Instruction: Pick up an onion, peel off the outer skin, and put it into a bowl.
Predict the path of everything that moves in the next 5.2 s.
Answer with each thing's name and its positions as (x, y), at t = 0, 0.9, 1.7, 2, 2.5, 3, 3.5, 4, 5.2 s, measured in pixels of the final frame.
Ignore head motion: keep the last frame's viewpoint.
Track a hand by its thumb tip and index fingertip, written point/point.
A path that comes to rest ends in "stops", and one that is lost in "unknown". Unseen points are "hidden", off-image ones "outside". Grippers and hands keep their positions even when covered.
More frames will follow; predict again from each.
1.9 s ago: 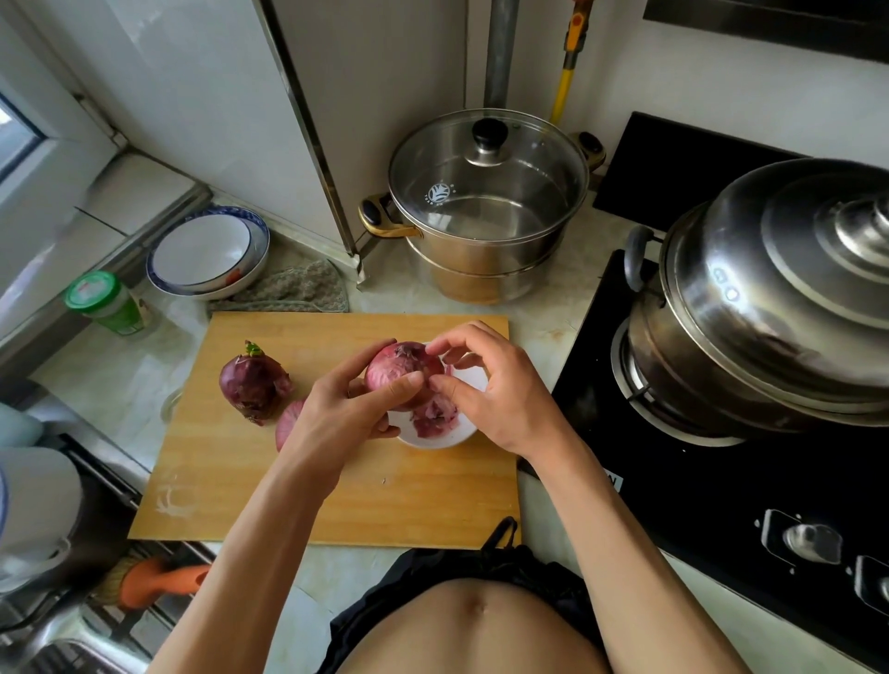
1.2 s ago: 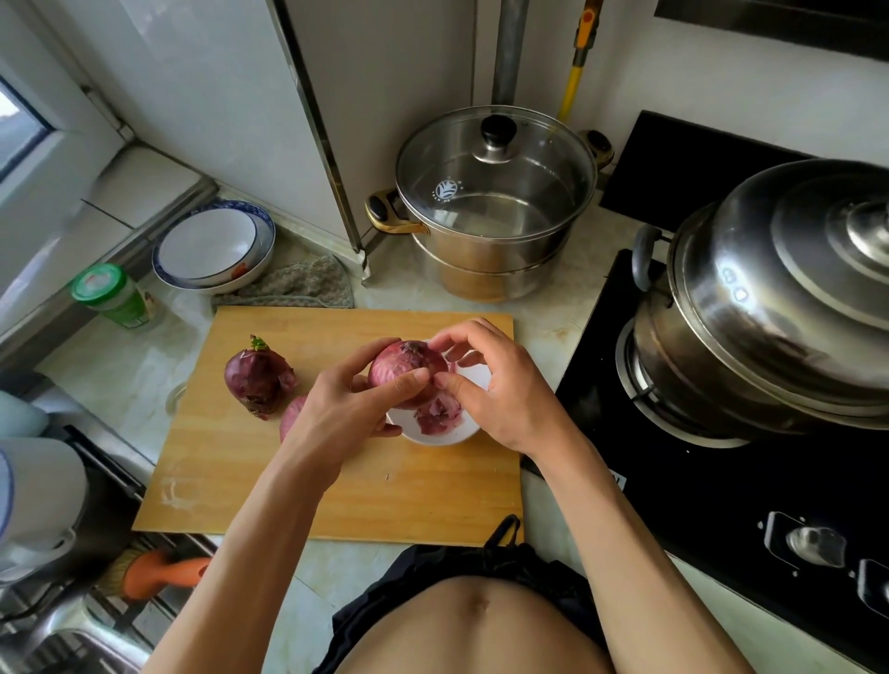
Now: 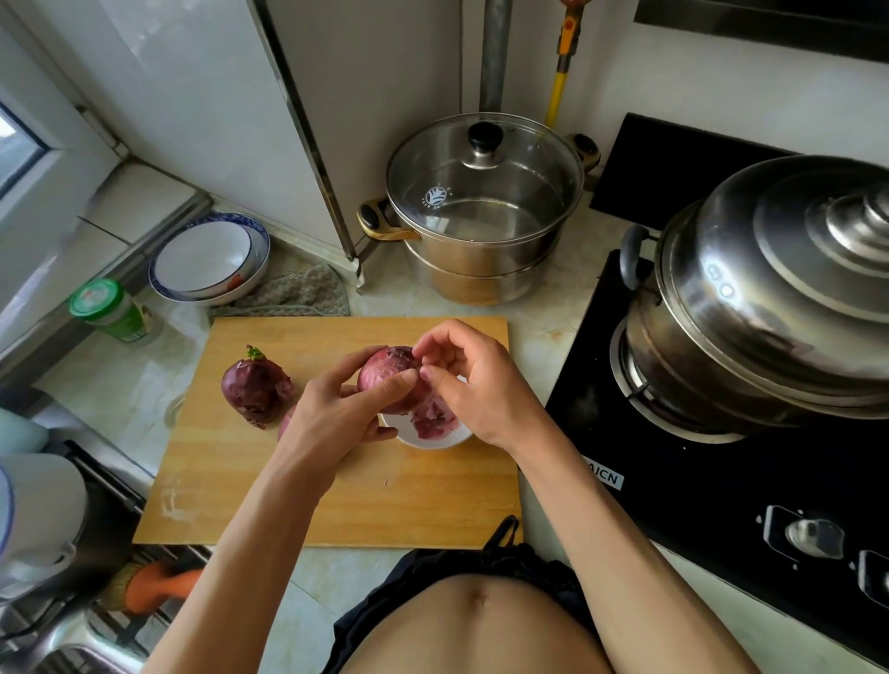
round red onion: (392, 377) (404, 372) (387, 379) (386, 388) (389, 388) (372, 370) (387, 370) (397, 367) (400, 359)
left hand: (412, 374)/(398, 346) (421, 361)/(407, 340) (384, 355)/(395, 358) (381, 362)/(392, 363) (385, 362)/(399, 370) (359, 345)/(394, 367) (392, 379)/(381, 343) (391, 360)/(378, 363) (403, 363)/(393, 328)
right hand: (423, 368)/(418, 354) (440, 349)/(432, 343) (449, 369)/(435, 363) (438, 370)/(430, 360) (418, 365)/(418, 361) (439, 362)/(438, 363) (442, 370)/(444, 373) (424, 367)/(419, 329) (437, 352)/(430, 326)

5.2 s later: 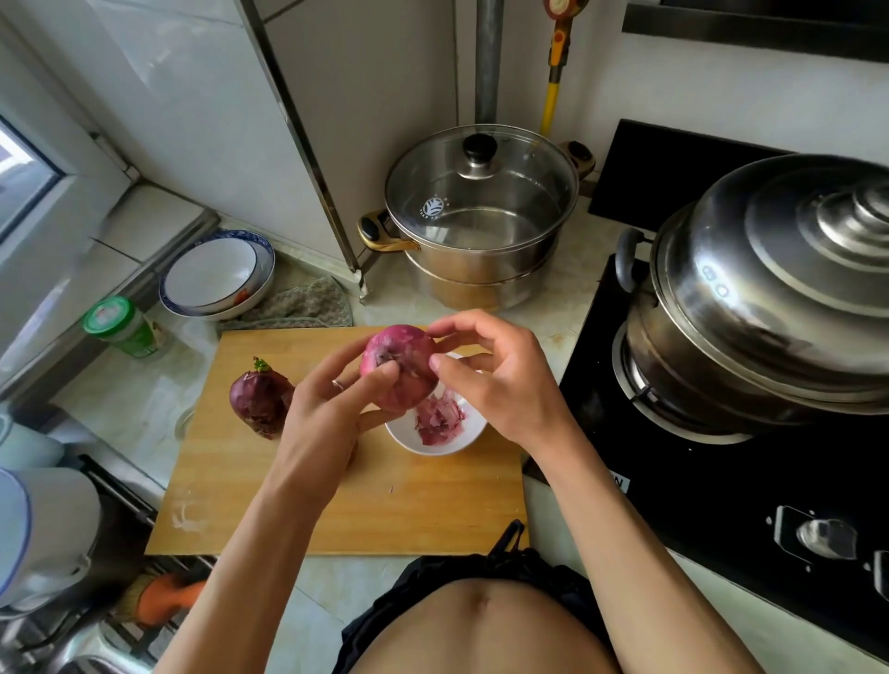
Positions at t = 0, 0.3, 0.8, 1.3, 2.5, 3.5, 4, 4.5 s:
round red onion: (400, 366) (403, 367) (407, 376) (404, 388) (408, 386) (405, 394) (409, 396) (389, 383)
left hand: (403, 370)/(392, 336) (399, 360)/(403, 339) (394, 355)/(415, 346) (401, 362)/(420, 363) (408, 359)/(421, 367) (399, 363)/(419, 373) (401, 368)/(420, 379) (375, 353)/(396, 358)
right hand: (436, 358)/(428, 333) (426, 363)/(427, 330) (434, 367)/(417, 311) (432, 380)/(410, 342) (434, 362)/(424, 340) (437, 381)/(425, 356) (436, 359)/(435, 361) (443, 369)/(445, 372)

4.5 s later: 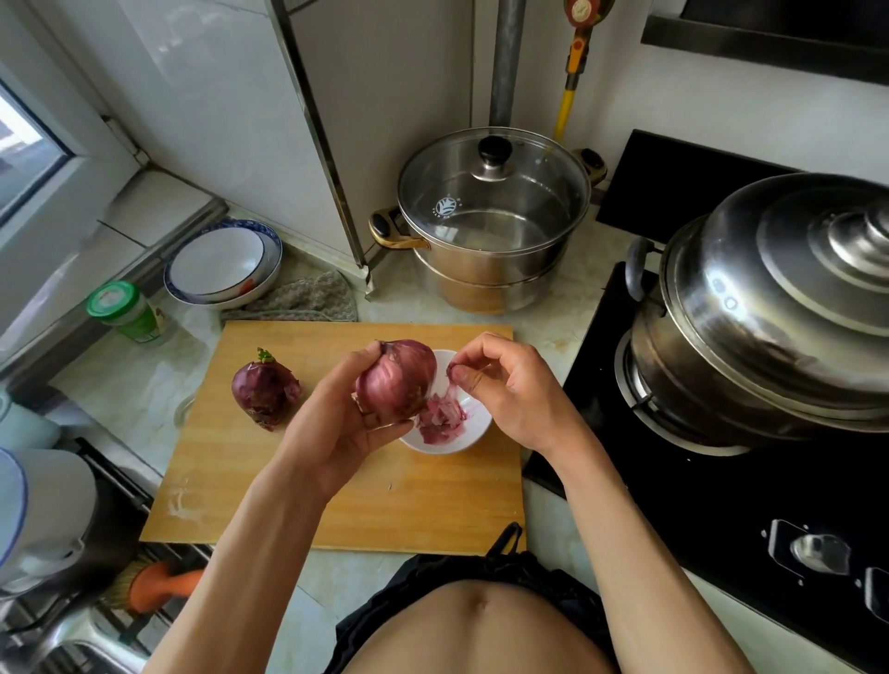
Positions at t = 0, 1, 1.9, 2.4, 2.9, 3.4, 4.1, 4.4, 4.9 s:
round red onion: (396, 379) (395, 368) (405, 390) (403, 394) (407, 396) (410, 401) (410, 389) (409, 383) (387, 376)
left hand: (384, 349)/(403, 356) (388, 392)/(380, 340) (388, 358)/(420, 371) (392, 361)/(419, 371) (397, 360)/(422, 373) (403, 366)/(427, 380) (400, 354)/(426, 372) (391, 348)/(421, 368) (373, 358)/(392, 361)
right hand: (451, 368)/(452, 372) (430, 376)/(429, 339) (416, 389)/(415, 338) (415, 397)/(409, 345) (416, 395)/(409, 341) (421, 399)/(416, 358) (426, 381)/(433, 363) (437, 373)/(441, 362) (451, 384)/(448, 373)

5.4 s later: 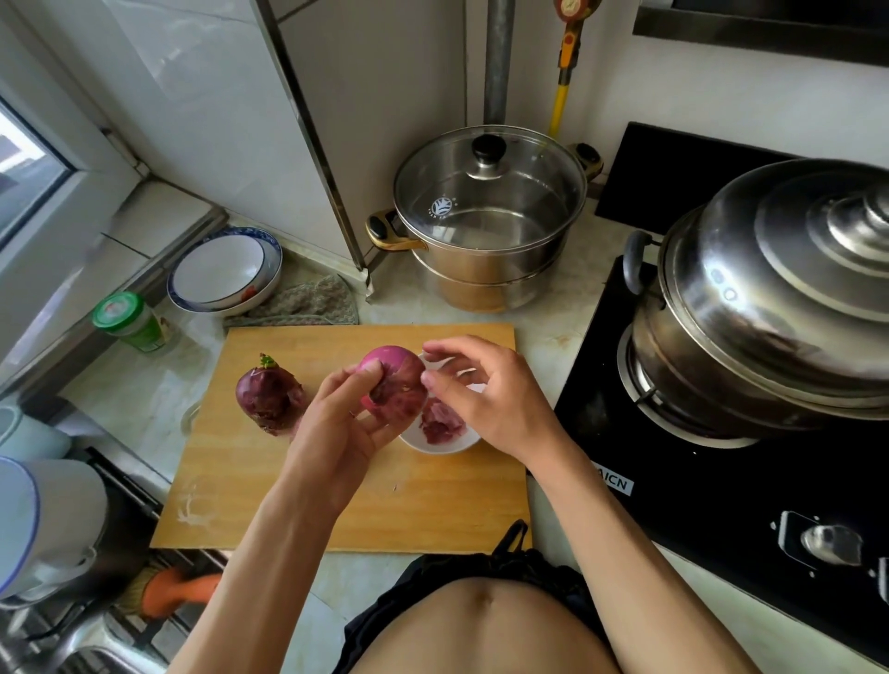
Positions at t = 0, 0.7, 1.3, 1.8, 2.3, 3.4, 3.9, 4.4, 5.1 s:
round red onion: (393, 384) (411, 371) (403, 361) (404, 358) (406, 360) (414, 364) (405, 361) (391, 377) (401, 379)
left hand: (381, 364)/(383, 364) (405, 371)/(393, 349) (392, 369)/(393, 333) (399, 358)/(393, 333) (390, 366)/(398, 337) (394, 360)/(410, 344) (377, 352)/(403, 348) (366, 380)/(394, 361) (383, 375)/(402, 364)
right hand: (423, 372)/(424, 346) (435, 370)/(418, 329) (438, 357)/(425, 313) (430, 348)/(425, 312) (431, 348)/(429, 310) (439, 349)/(442, 338) (450, 343)/(452, 352) (446, 374)/(441, 378) (429, 368)/(426, 343)

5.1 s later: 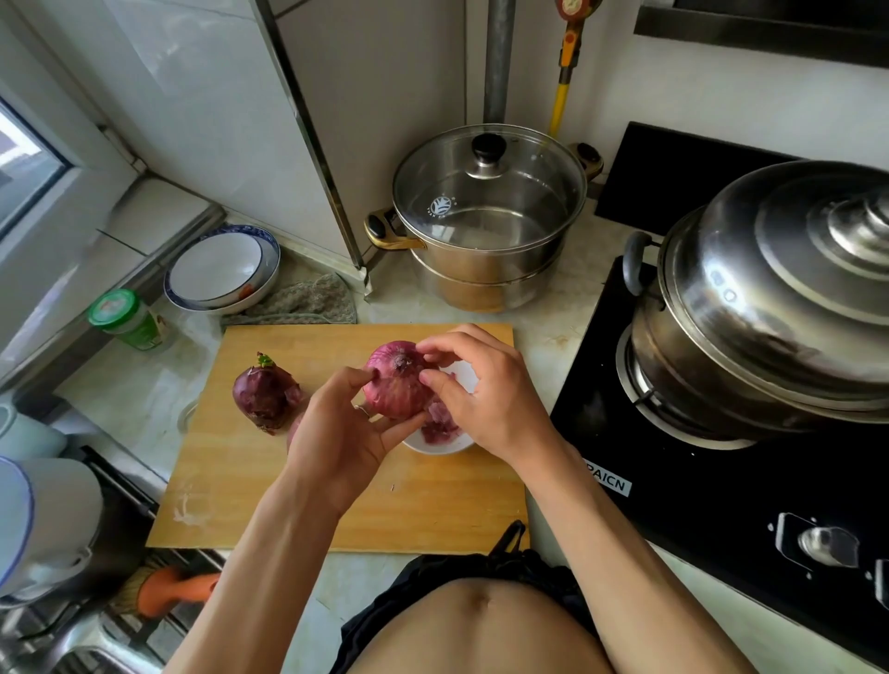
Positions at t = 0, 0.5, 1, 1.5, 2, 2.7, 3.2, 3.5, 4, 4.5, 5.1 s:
round red onion: (399, 379) (397, 382) (405, 381) (403, 378) (392, 377) (388, 386) (393, 384) (391, 385) (395, 378) (381, 374) (374, 383)
left hand: (380, 375)/(400, 364) (379, 376)/(401, 369) (388, 373)/(412, 370) (386, 374)/(415, 370) (372, 372)/(410, 363) (369, 381)/(391, 372) (374, 379)/(391, 376) (372, 381)/(386, 376) (375, 376)/(389, 367) (355, 374)/(387, 357) (350, 387)/(391, 365)
right hand: (426, 369)/(424, 344) (425, 373)/(423, 359) (432, 362)/(434, 362) (430, 359)/(431, 366) (434, 352)/(438, 361) (438, 375)/(442, 388) (424, 388)/(424, 368) (421, 391)/(420, 372) (432, 381)/(435, 384) (429, 366)/(445, 386) (449, 378)/(462, 394)

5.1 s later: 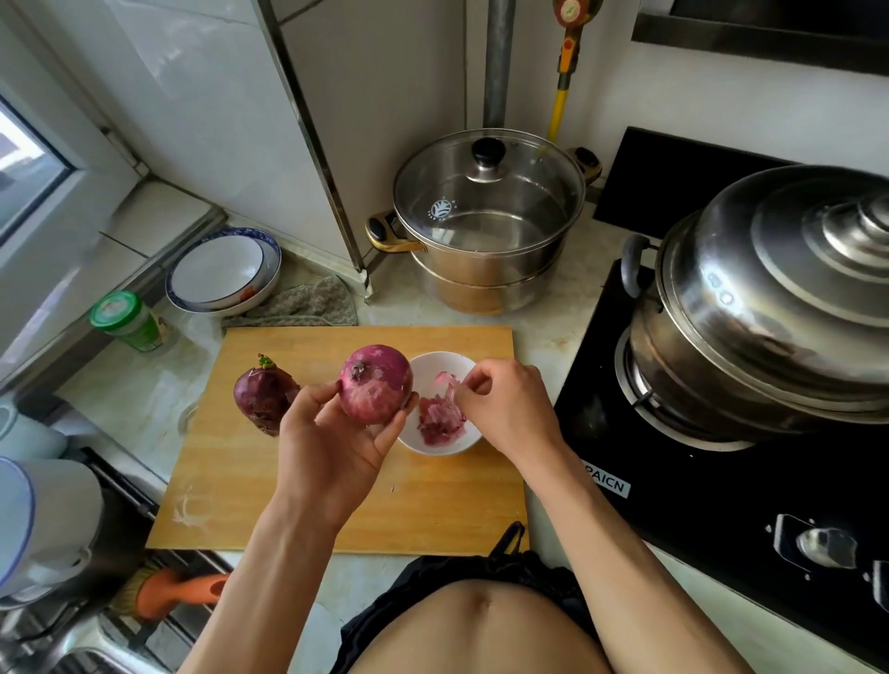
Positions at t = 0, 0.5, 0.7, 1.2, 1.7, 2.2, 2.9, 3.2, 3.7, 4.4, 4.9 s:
round red onion: (375, 384) (389, 390) (396, 380) (398, 376) (396, 371) (389, 368) (399, 378) (396, 381) (394, 386) (398, 383) (336, 450)
left hand: (351, 387)/(392, 366) (379, 367)/(405, 365) (381, 363)/(413, 363) (392, 370)/(392, 357) (407, 379)/(376, 349) (409, 377)/(370, 346) (378, 367)/(406, 366) (386, 369)/(394, 366) (389, 375)/(386, 371) (402, 373)/(385, 362) (320, 441)/(333, 434)
right hand: (449, 379)/(462, 395) (438, 372)/(435, 375) (416, 382)/(425, 370) (433, 378)/(425, 363) (430, 383)/(422, 364) (434, 378)/(427, 375) (450, 374)/(450, 379) (458, 377)/(464, 402) (438, 381)/(430, 381) (438, 387)/(430, 379) (432, 453)/(425, 449)

